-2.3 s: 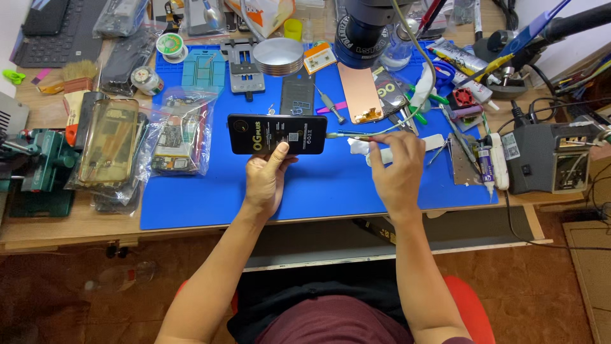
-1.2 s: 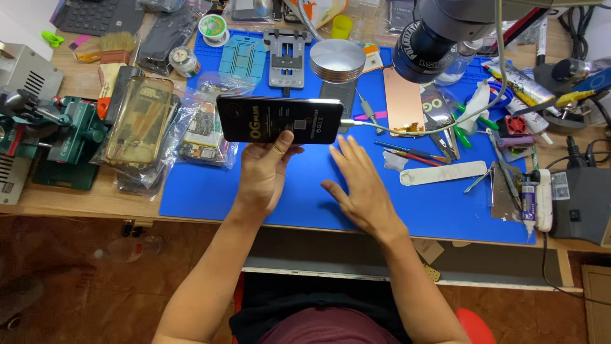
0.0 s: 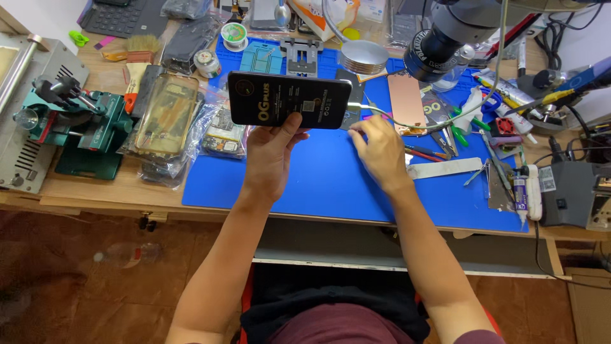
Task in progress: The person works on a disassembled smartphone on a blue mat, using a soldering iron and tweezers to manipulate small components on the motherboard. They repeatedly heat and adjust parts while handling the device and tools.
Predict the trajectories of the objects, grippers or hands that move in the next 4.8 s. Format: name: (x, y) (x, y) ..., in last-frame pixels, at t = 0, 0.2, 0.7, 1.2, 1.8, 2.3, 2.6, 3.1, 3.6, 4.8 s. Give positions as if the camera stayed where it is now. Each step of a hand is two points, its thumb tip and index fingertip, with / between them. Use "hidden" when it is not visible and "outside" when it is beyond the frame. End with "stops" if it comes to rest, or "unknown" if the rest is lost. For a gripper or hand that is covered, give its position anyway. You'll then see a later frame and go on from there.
black smartphone with open back: (289, 100) (289, 102) (289, 102) (288, 101) (290, 105) (292, 106) (293, 105) (319, 126) (338, 159) (337, 159)
left hand: (298, 115)/(295, 120) (300, 117)/(296, 119) (300, 117)/(295, 120) (299, 115)/(295, 116) (300, 120)/(298, 121) (302, 120)/(299, 120) (301, 119)/(300, 121) (327, 137)/(323, 139) (350, 167)/(351, 158) (297, 130)/(302, 122)
right hand: (349, 132)/(351, 129) (345, 131)/(348, 132) (356, 126)/(356, 131) (370, 122)/(366, 125) (330, 163)/(329, 161) (299, 183)/(307, 180) (325, 237)/(337, 233) (370, 165)/(374, 151) (351, 165)/(357, 157) (345, 165)/(346, 168)

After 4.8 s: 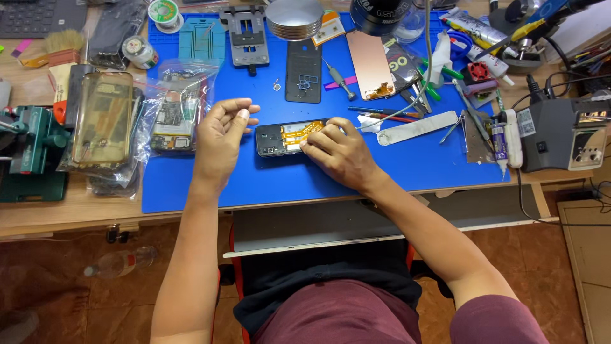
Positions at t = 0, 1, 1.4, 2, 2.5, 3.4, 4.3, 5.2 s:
gray precision screwdriver: (338, 78) (338, 78) (338, 78) (338, 78) (339, 73) (306, 122) (286, 139) hidden
left hand: (245, 112)/(250, 103) (253, 115)/(257, 105) (260, 117)/(264, 108) (273, 122)/(278, 124) (261, 117)/(273, 125) (265, 115)/(268, 115) (267, 161)/(279, 162) (260, 148)/(268, 140)
right hand: (305, 143)/(307, 146) (312, 113)/(314, 111) (304, 109)/(314, 112) (279, 118)/(282, 120) (339, 80)/(350, 79) (305, 131)/(304, 117) (291, 144)/(284, 141) (285, 163)/(271, 141)

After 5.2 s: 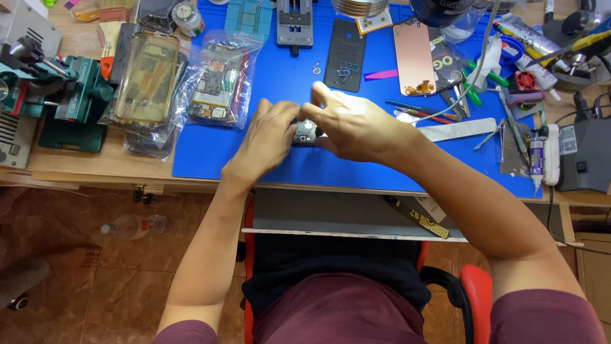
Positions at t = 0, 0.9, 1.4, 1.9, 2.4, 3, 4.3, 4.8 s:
gray precision screwdriver: hidden hidden hidden (388, 118) (400, 141) (398, 142) (337, 91) (345, 91)
left hand: (294, 127)/(302, 120) (294, 128)/(301, 117) (293, 124)/(303, 114) (297, 120)/(302, 107) (337, 83)/(335, 81) (342, 79)/(340, 78) (293, 101)/(296, 95) (305, 107)/(302, 99)
right hand: (319, 143)/(309, 119) (314, 135)/(305, 113) (317, 134)/(308, 115) (377, 130)/(378, 97) (387, 148)/(401, 115) (386, 153)/(397, 114) (330, 100)/(373, 63) (332, 102)/(381, 66)

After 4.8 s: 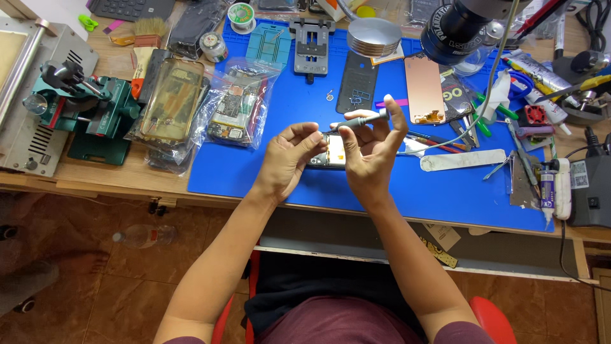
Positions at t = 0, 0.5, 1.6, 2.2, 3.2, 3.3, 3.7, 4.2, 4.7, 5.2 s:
gray precision screwdriver: (357, 121) (338, 129) (331, 137) (330, 139) (400, 106) (399, 107) (401, 104) (358, 114) stops
left hand: (318, 133)/(316, 125) (304, 132)/(314, 122) (302, 134)/(312, 127) (318, 145)/(322, 129) (350, 112)/(347, 110) (349, 111)/(346, 110) (327, 112)/(321, 100) (315, 118)/(317, 114) stops
right hand: (345, 131)/(392, 101) (333, 141)/(346, 110) (332, 143)/(330, 126) (326, 148)/(330, 131) (391, 113)/(401, 85) (391, 114)/(401, 85) (393, 114)/(412, 84) (354, 124)/(395, 99) (352, 125)/(393, 104) (350, 127)/(389, 106)

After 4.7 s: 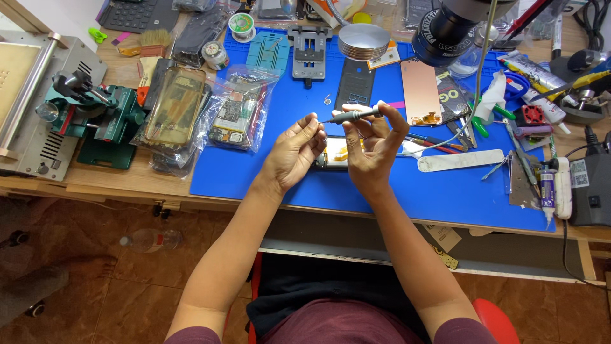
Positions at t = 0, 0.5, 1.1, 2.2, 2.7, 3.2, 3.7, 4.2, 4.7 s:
gray precision screwdriver: (349, 116) (348, 117) (351, 112) (324, 117) (325, 120) (323, 120) (326, 119) stops
left hand: (313, 121)/(315, 118) (313, 121)/(314, 118) (316, 123)/(313, 114) (302, 128)/(313, 117) (300, 126)/(307, 117) (301, 130)/(310, 122) (317, 140)/(315, 128) stops
right hand: (346, 126)/(384, 105) (344, 128)/(380, 107) (349, 121)/(387, 98) (318, 127)/(320, 97) (329, 121)/(324, 98) (321, 124)/(319, 102) (322, 125)/(326, 105) (320, 127)/(325, 110) (322, 125)/(332, 107)

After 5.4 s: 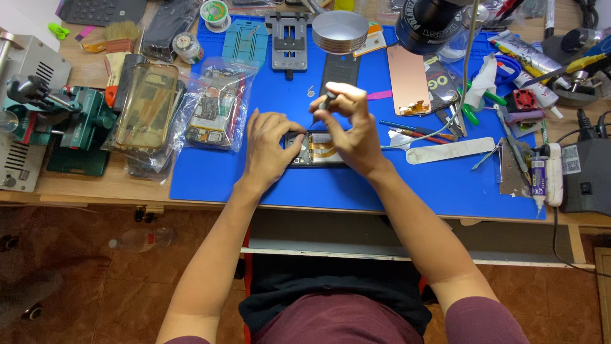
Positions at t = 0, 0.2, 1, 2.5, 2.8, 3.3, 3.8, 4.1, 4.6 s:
gray precision screwdriver: (324, 105) (366, 89) (378, 100) (320, 104) (318, 105) (315, 108) (315, 110) (313, 111) (288, 141)
left hand: (303, 138)/(302, 132) (303, 136)/(306, 135) (342, 103)/(340, 98) (286, 125)/(280, 117) (286, 125)/(280, 118) (285, 128)/(279, 121) (286, 130)/(280, 123) (289, 134)/(279, 122) (250, 122)/(256, 116)
right hand: (316, 114)/(329, 86) (356, 96)/(369, 74) (368, 108)/(375, 78) (311, 115)/(349, 78) (308, 118)/(345, 79) (307, 121)/(344, 83) (308, 122)/(345, 84) (308, 124)/(342, 85) (292, 152)/(296, 118)

